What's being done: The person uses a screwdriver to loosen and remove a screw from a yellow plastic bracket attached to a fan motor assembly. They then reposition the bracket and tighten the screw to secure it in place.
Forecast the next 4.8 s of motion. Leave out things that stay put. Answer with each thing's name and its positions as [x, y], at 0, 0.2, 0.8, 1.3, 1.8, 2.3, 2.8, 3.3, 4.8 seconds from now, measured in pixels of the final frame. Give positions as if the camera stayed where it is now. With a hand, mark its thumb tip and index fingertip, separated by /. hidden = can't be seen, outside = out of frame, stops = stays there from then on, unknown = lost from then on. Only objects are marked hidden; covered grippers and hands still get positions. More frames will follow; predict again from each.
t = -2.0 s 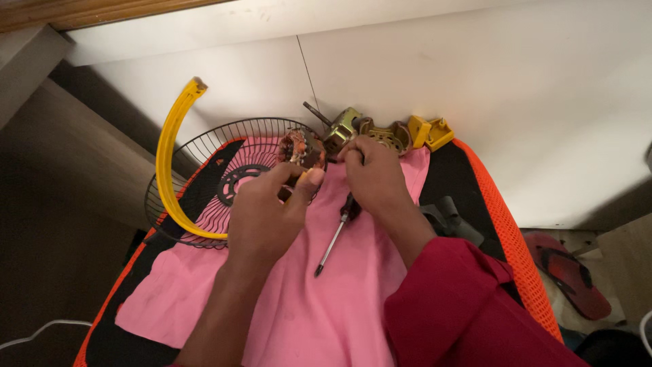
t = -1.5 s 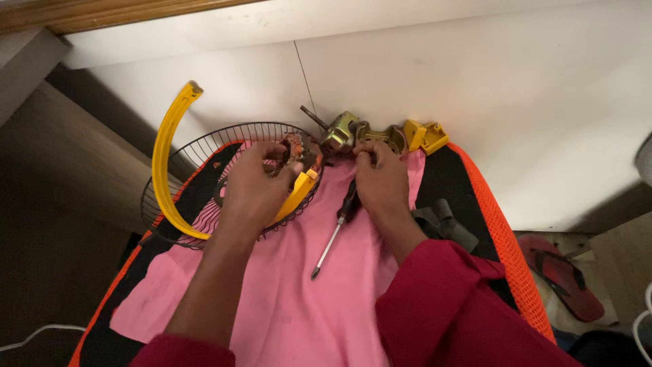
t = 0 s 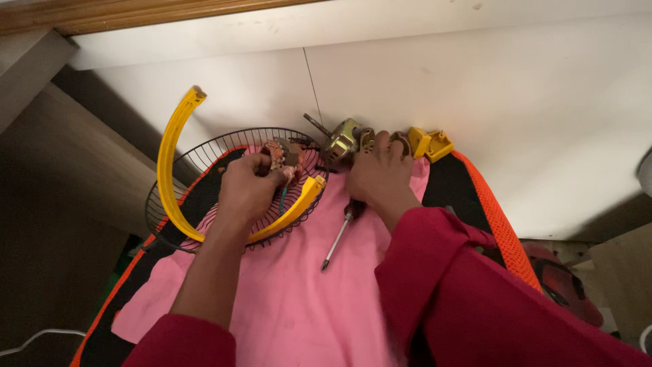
curved yellow plastic rim: [166, 196] [166, 196] [166, 196] [166, 196] [166, 196] [166, 196] [166, 196] [161, 200] [213, 221]
copper-wound motor stator: [283, 158] [286, 156] [289, 157] [291, 157] [304, 157] [305, 157] [308, 157] [300, 157] [298, 165]
left hand: [288, 171]/[276, 170] [290, 171]/[278, 170] [291, 173]/[278, 168] [292, 173]/[280, 172] [298, 178]/[292, 171] [298, 178]/[294, 167] [301, 174]/[290, 156] [276, 162]/[279, 152] [189, 157]/[194, 156]
right hand: [357, 179]/[362, 168] [357, 173]/[361, 163] [355, 172]/[356, 156] [352, 188]/[365, 163] [351, 193]/[349, 183] [357, 157]/[347, 151] [332, 143]/[333, 157] [301, 175]/[313, 176] [357, 137]/[355, 160]

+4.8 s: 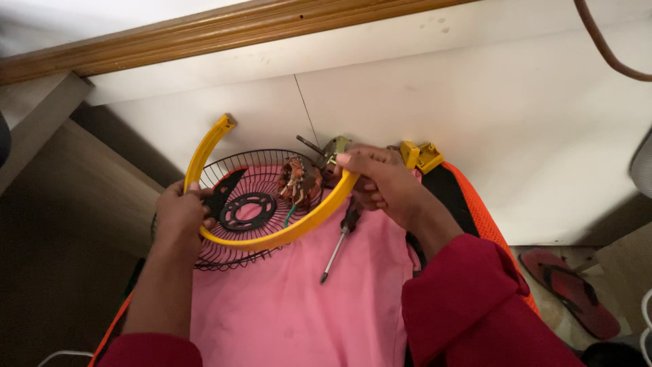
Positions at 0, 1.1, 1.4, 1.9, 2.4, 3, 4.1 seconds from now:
curved yellow plastic rim: [217, 241] [161, 228] [154, 230] [153, 226] [150, 230] [151, 231] [151, 219]
small yellow plastic bracket: hidden hidden hidden [322, 173] [316, 166] [309, 159] [295, 161]
left hand: [194, 182]/[199, 180] [222, 179]/[230, 167] [285, 174]/[279, 157] [258, 165]/[258, 147] [276, 173]/[268, 155] [275, 173]/[267, 154] [210, 130]/[200, 116]
right hand: [342, 156]/[342, 177] [297, 169]/[297, 174] [284, 170]/[282, 160] [329, 162]/[318, 154] [323, 163]/[314, 160] [320, 152]/[313, 163] [302, 160]/[296, 162]

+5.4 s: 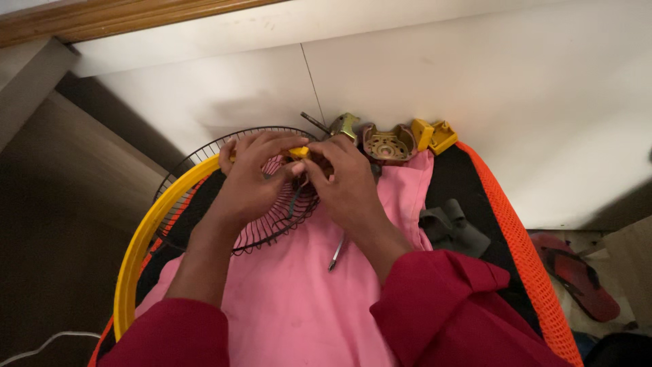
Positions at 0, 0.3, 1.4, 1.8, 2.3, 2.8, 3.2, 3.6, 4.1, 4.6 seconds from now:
small yellow plastic bracket: [305, 152] [305, 154] [303, 157] [293, 152] [292, 152] [293, 155] [293, 153] [291, 151] [295, 153] [297, 152]
silver screw: hidden hidden hidden hidden [332, 142] [311, 147] [299, 149] [299, 152] [305, 154] [311, 155]
left hand: [303, 170]/[305, 144] [302, 164]/[306, 148] [303, 164]/[305, 151] [288, 157]/[288, 145] [286, 158]/[288, 146] [288, 158]/[289, 147] [285, 158]/[289, 146] [287, 158]/[289, 146] [292, 161]/[299, 148] [295, 159]/[299, 148]
right hand: [307, 164]/[311, 148] [305, 167]/[310, 150] [303, 172]/[307, 160] [346, 136]/[341, 121] [319, 139]/[311, 145] [320, 150]/[310, 138] [308, 155]/[303, 150] [310, 154]/[304, 148] [303, 152]/[308, 168] [301, 157]/[310, 146]

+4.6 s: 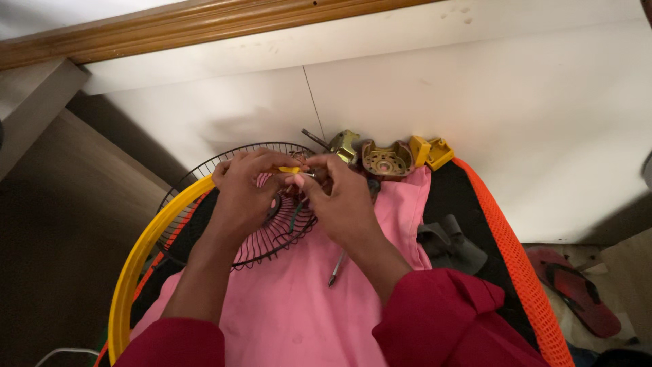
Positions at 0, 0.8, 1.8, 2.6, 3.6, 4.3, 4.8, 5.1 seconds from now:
curved yellow plastic rim: [153, 231] [150, 232] [152, 230] [153, 231] [152, 233] [145, 238] [134, 247] [132, 247]
black-handled screwdriver: [342, 255] [342, 255] [342, 255] [342, 255] [342, 255] [389, 207] [353, 209] [336, 195]
small yellow plastic bracket: [295, 170] [298, 173] [299, 172] [299, 172] [293, 172] [288, 174] stops
left hand: [293, 177]/[297, 167] [295, 180]/[299, 168] [293, 179]/[301, 168] [296, 177]/[301, 169] [288, 175]/[290, 162] [284, 177]/[284, 165] [275, 180]/[285, 165] [282, 184]/[290, 172]
right hand: [299, 176]/[308, 165] [307, 170]/[316, 182] [313, 177]/[320, 186] [309, 180]/[310, 179] [366, 169]/[377, 173] [375, 166]/[369, 177] [364, 167]/[347, 154] [365, 156]/[355, 135]

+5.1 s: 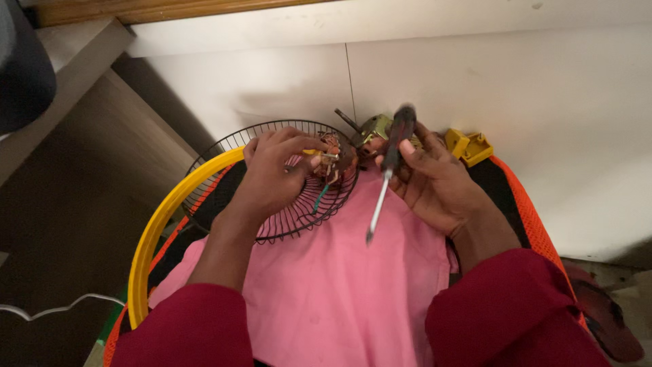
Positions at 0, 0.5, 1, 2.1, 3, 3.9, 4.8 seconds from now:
black-handled screwdriver: [388, 175] [395, 169] [390, 220] [353, 214] stops
small yellow plastic bracket: [321, 155] [326, 198] [326, 198] hidden [370, 212] [360, 170] [332, 158]
silver screw: [330, 156] hidden hidden hidden hidden [351, 170] [322, 156]
left hand: [315, 164]/[325, 152] [319, 165]/[321, 152] [309, 157]/[313, 144] [312, 159]/[311, 147] [314, 161]/[311, 147] [307, 162]/[317, 148] [317, 165]/[320, 152]
right hand: [407, 143]/[395, 121] [404, 148]/[401, 129] [379, 176]/[402, 148] [315, 208]/[348, 162] [366, 172]/[363, 184] [366, 174]/[362, 168] [339, 157]/[330, 148]

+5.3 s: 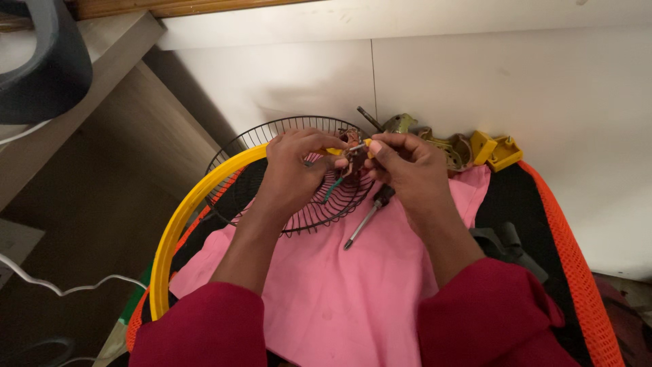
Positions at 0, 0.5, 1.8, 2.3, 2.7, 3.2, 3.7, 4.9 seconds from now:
small yellow plastic bracket: [369, 146] [365, 145] [352, 148] [351, 151] [347, 153] [346, 157] stops
silver screw: [358, 148] [354, 146] [341, 148] [341, 151] hidden hidden hidden [359, 164]
left hand: [342, 160]/[343, 147] [329, 154]/[339, 136] [333, 150]/[341, 135] [331, 157]/[339, 140] [335, 156]/[340, 141] [334, 161]/[340, 144] [340, 162]/[344, 148] [347, 166]/[347, 148]
right hand: [377, 143]/[372, 138] [372, 147]/[370, 142] [357, 155]/[360, 152] [354, 157]/[354, 145] [351, 161]/[347, 149] [350, 164]/[350, 151] [347, 165]/[348, 155] [340, 163]/[356, 147]

